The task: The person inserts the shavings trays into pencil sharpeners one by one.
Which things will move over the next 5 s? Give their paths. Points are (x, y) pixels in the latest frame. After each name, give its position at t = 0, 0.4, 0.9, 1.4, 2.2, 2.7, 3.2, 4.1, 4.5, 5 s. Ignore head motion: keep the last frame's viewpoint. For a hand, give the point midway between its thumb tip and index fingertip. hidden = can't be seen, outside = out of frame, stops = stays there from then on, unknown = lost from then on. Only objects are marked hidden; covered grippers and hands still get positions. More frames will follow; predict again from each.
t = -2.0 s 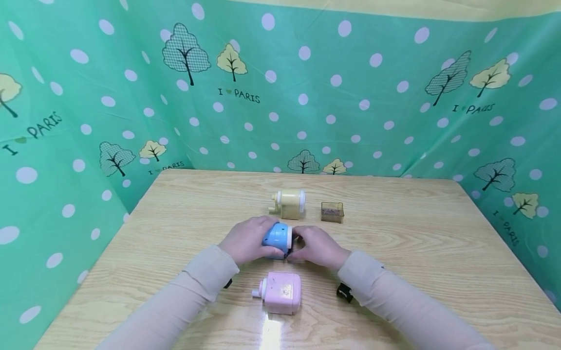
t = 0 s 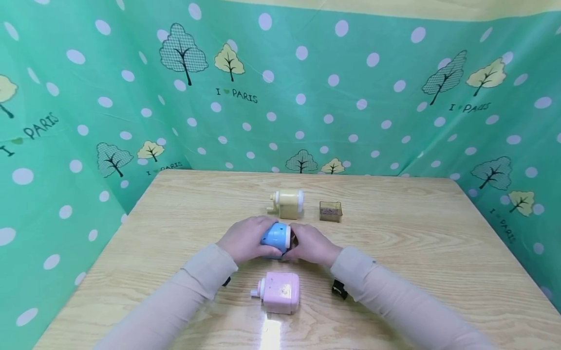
left hand: (277, 239) (277, 236) (278, 228) (278, 209) (278, 197) (282, 199) stops
right hand: (279, 248) (279, 250) (286, 236) (299, 218) (324, 202) (332, 209) stops

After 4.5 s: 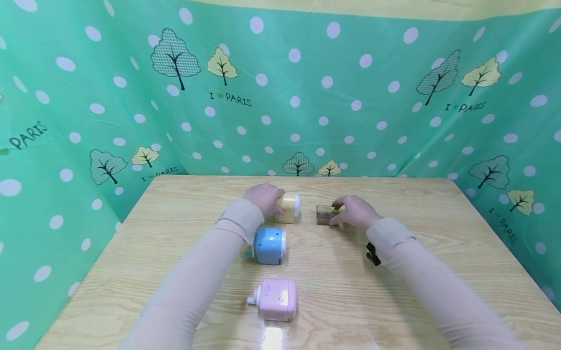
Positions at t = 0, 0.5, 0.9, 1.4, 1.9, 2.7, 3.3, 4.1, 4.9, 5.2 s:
translucent yellow-brown shavings tray: (328, 215) (327, 216) (327, 215) (325, 214) (322, 215) (319, 215) (316, 213) (312, 213) (307, 213) (305, 214)
right hand: (329, 214) (329, 213) (329, 213) (327, 213) (325, 213) (320, 213) (318, 212) (312, 212) (308, 213) (306, 213)

